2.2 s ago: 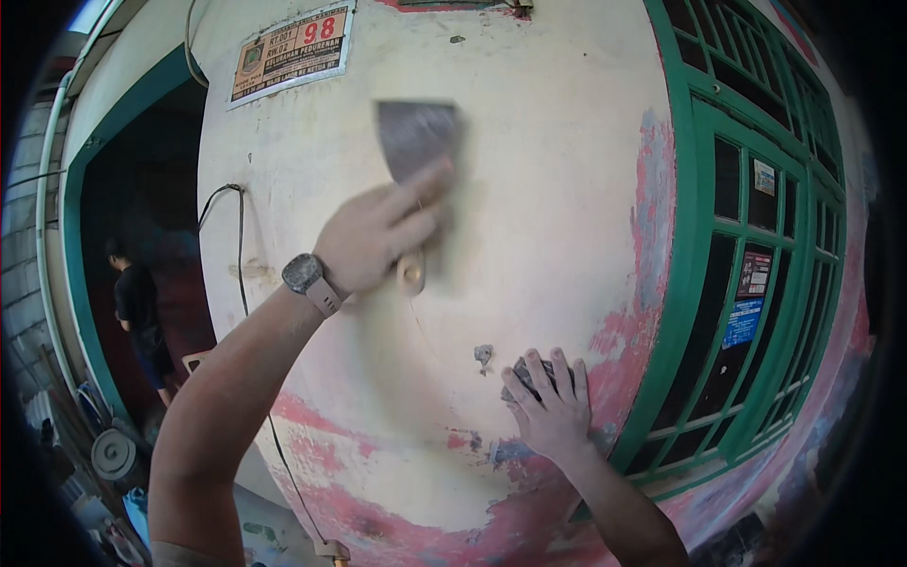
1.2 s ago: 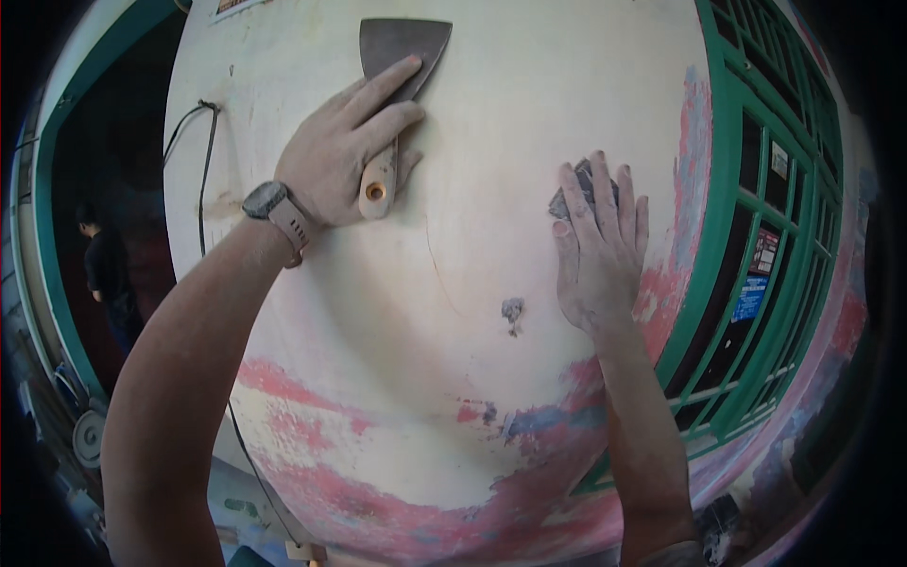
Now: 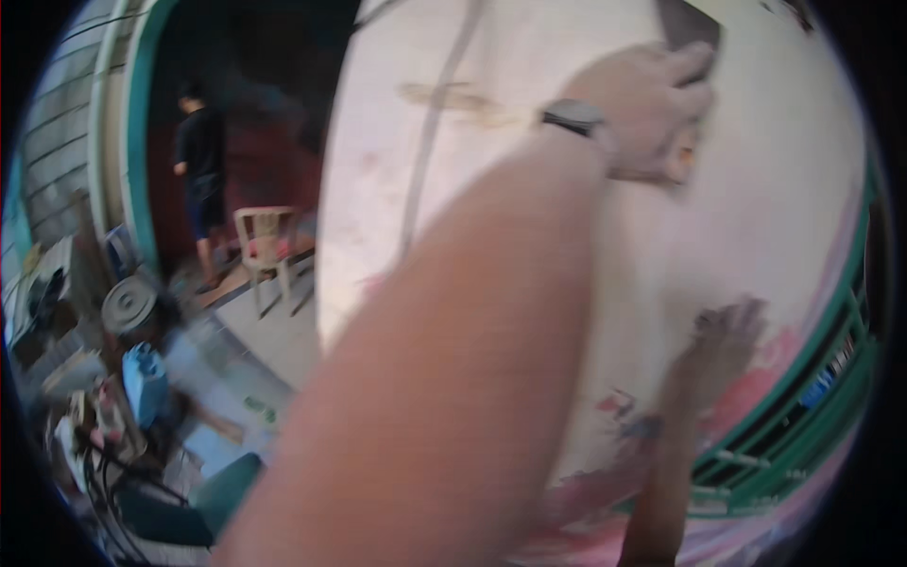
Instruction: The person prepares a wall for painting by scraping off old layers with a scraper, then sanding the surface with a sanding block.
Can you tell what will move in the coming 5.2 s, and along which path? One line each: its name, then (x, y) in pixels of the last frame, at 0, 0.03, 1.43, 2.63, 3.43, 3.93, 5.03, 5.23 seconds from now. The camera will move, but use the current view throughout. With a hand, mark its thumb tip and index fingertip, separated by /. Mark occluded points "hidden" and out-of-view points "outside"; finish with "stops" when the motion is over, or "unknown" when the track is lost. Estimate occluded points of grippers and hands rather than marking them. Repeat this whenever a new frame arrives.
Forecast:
metal scraper with pale handle: (690, 71) (688, 73) (666, 60) (659, 56) (660, 52) stops
dark sanding block with sandpaper: (720, 320) (716, 326) (663, 387) (600, 415) (611, 431) (634, 455) (618, 467) (620, 466)
left hand: (680, 155)/(698, 106) (680, 152)/(698, 104) (658, 110)/(683, 83) (657, 99)/(681, 75) (656, 96)/(679, 75) stops
right hand: (711, 332)/(733, 297) (692, 345)/(715, 311) (645, 383)/(670, 354) (579, 421)/(600, 407) (588, 428)/(623, 416) (659, 464)/(643, 429) (630, 476)/(641, 419) (626, 475)/(641, 420)

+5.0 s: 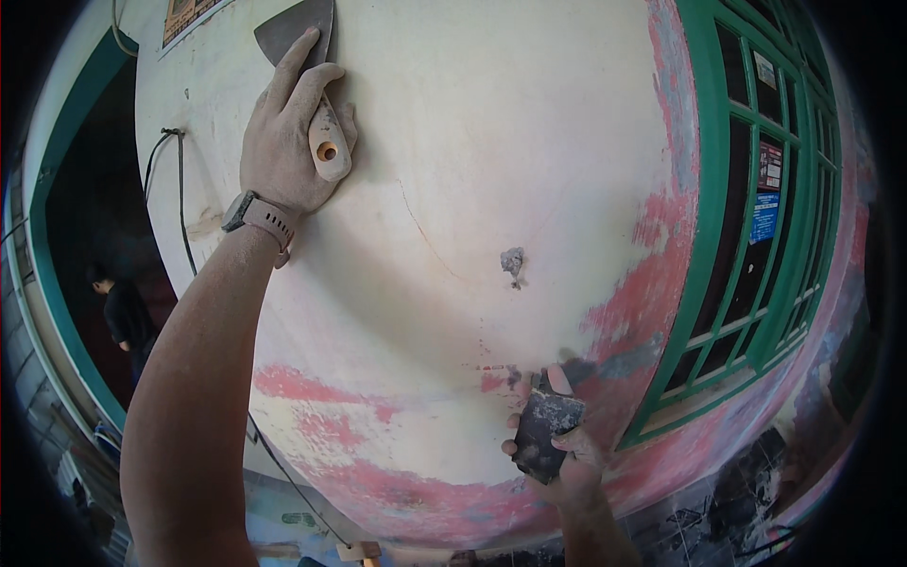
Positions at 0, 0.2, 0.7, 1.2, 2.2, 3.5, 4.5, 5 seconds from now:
dark sanding block with sandpaper: (547, 431) (550, 428) (576, 343) (562, 343) (574, 346) (508, 396) (493, 393) (491, 401)
right hand: (560, 435)/(550, 373) (557, 435)/(553, 374) (550, 353)/(571, 346) (549, 355)/(559, 336) (562, 366)/(567, 346) (506, 404)/(508, 384) (485, 401)/(482, 386) (482, 413)/(478, 398)

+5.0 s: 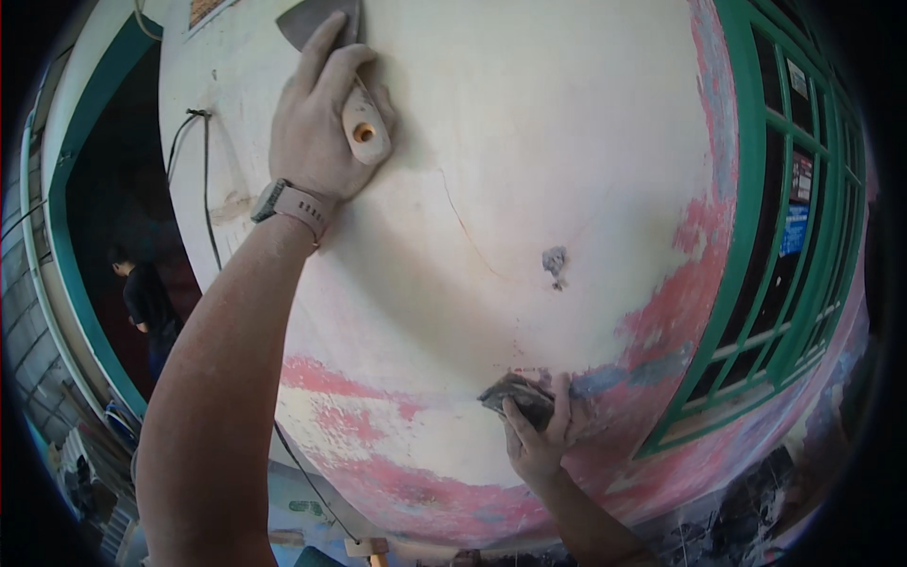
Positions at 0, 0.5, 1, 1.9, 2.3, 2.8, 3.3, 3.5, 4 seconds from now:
metal scraper with pale handle: (337, 57) (336, 54) (333, 52) (309, 140) (531, 501) (578, 505) (548, 513) (523, 513) (486, 504)
dark sanding block with sandpaper: (517, 403) (512, 402) (510, 406) (587, 468) (616, 509) (647, 498) (612, 513) (593, 512) (555, 506)
left hand: (367, 87)/(369, 55) (370, 90)/(369, 56) (365, 90)/(368, 55) (378, 158)/(363, 139) (582, 506)/(592, 471) (625, 502)/(637, 464) (589, 516)/(602, 493) (563, 515)/(574, 499) (525, 507)/(533, 480)
right hand: (507, 415)/(505, 400) (503, 419)/(496, 403) (502, 420)/(499, 402) (551, 493)/(585, 455) (561, 539)/(610, 507) (598, 527)/(644, 484) (570, 539)/(609, 499) (549, 535)/(581, 498) (522, 526)/(555, 502)

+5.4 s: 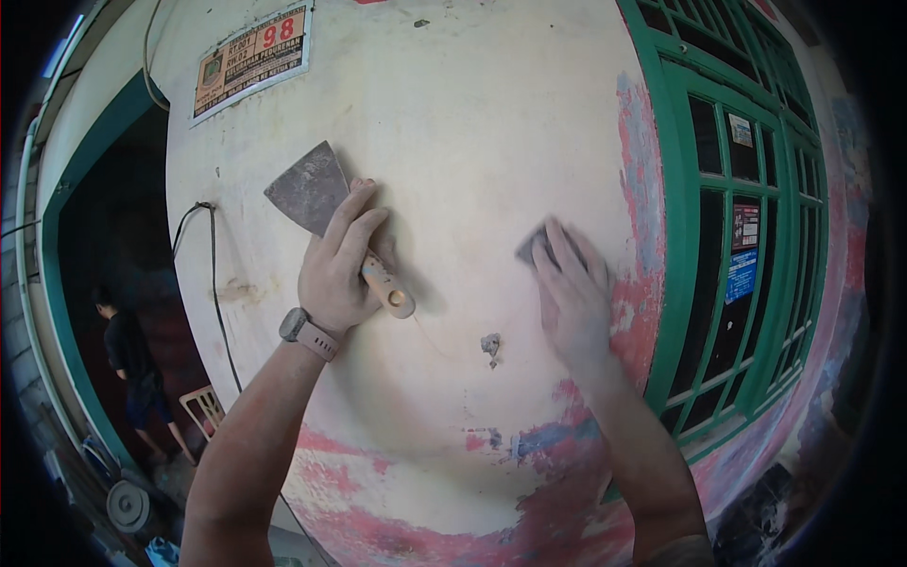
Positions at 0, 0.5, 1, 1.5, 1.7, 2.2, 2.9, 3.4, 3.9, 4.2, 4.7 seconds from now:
metal scraper with pale handle: (335, 224) (317, 216) (321, 217) (312, 216) (312, 218) (311, 217) (309, 215) (303, 215) (299, 214) (299, 221) (293, 220)
dark sanding block with sandpaper: (547, 249) (546, 264) (554, 335) (532, 164) (521, 252) (456, 173) (460, 41) (384, 166) (428, 122) (477, 163) (467, 251)
left hand: (385, 240)/(381, 213) (352, 249)/(348, 212) (358, 252)/(349, 218) (361, 254)/(342, 217) (362, 254)/(339, 216) (362, 250)/(338, 216) (360, 247)/(335, 216) (353, 243)/(328, 210) stops
right hand: (548, 286)/(545, 259) (546, 293)/(540, 263) (547, 348)/(544, 316) (528, 194)/(527, 161) (525, 269)/(513, 233) (469, 184)/(456, 142) (453, 66)/(432, 42) (409, 182)/(379, 151) (438, 155)/(426, 117) (494, 194)/(469, 162) (486, 266)/(460, 231)

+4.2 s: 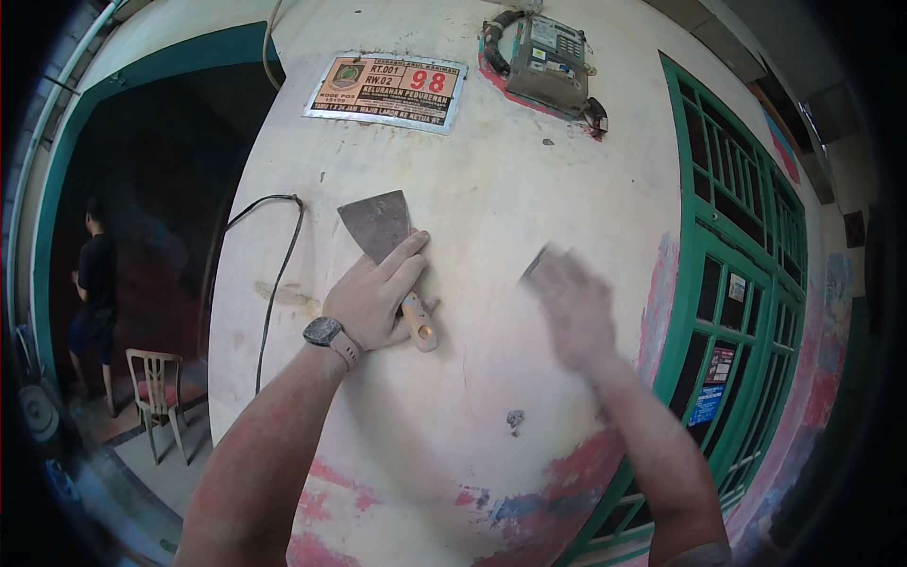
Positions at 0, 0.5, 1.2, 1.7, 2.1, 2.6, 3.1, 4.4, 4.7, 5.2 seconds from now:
dark sanding block with sandpaper: (546, 271) (515, 338) (625, 240) (560, 290) (595, 266) (662, 263) (671, 243) (613, 450) (567, 467) (570, 437)
left hand: (432, 301)/(419, 266) (429, 299)/(419, 264) (418, 295)/(409, 259) (421, 297)/(410, 261) (416, 293)/(410, 258) (415, 291)/(410, 257) (420, 287)/(411, 255) stops
right hand: (550, 299)/(539, 268) (525, 354)/(516, 320) (603, 265)/(605, 232) (569, 304)/(564, 270) (590, 299)/(593, 268) (656, 287)/(662, 261) (662, 264)/(669, 238) (593, 463)/(605, 438) (550, 481)/(562, 456) (543, 462)/(556, 437)

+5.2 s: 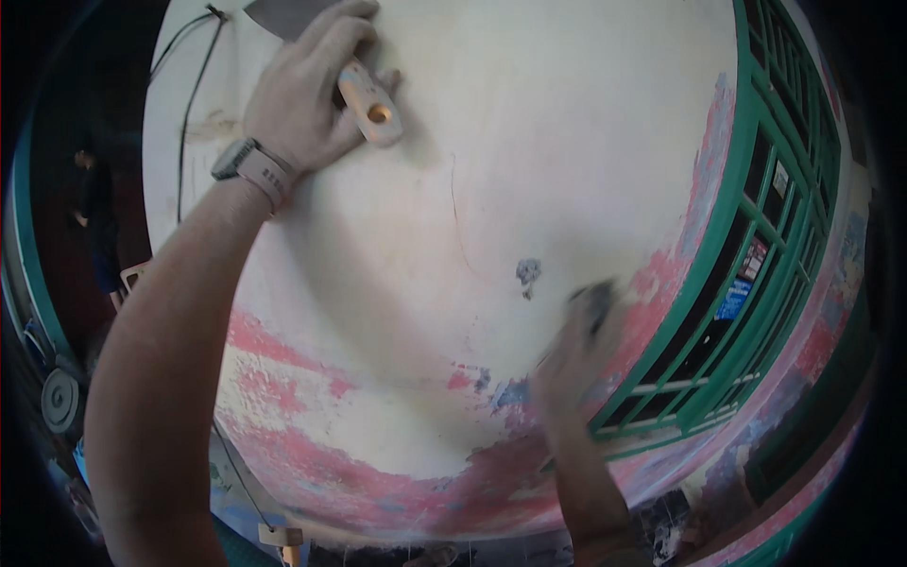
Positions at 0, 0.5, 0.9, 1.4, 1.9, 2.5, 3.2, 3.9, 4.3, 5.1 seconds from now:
metal scraper with pale handle: (326, 45) (326, 50) (324, 48) (320, 57) (305, 67) (303, 60) (305, 64) (301, 64) (293, 69) (428, 545)
dark sanding block with sandpaper: (594, 306) (582, 342) (664, 228) (589, 61) (458, 34) (503, 62) (424, 87) (405, 102) (518, 254) (486, 542)
left hand: (387, 73)/(374, 34) (389, 79)/(368, 40) (388, 88)/(365, 45) (385, 99)/(362, 54) (376, 98)/(345, 55) (375, 92)/(337, 40) (365, 96)/(347, 50) (362, 107)/(341, 53) (371, 95)/(339, 56) (462, 540)/(460, 517)
right hand: (557, 336)/(576, 304) (545, 368)/(550, 343) (639, 254)/(651, 219) (588, 107)/(559, 71) (480, 52)/(447, 18) (525, 98)/(484, 56) (417, 132)/(411, 80) (424, 130)/(415, 97) (522, 237)/(516, 210) (503, 528)/(505, 517)

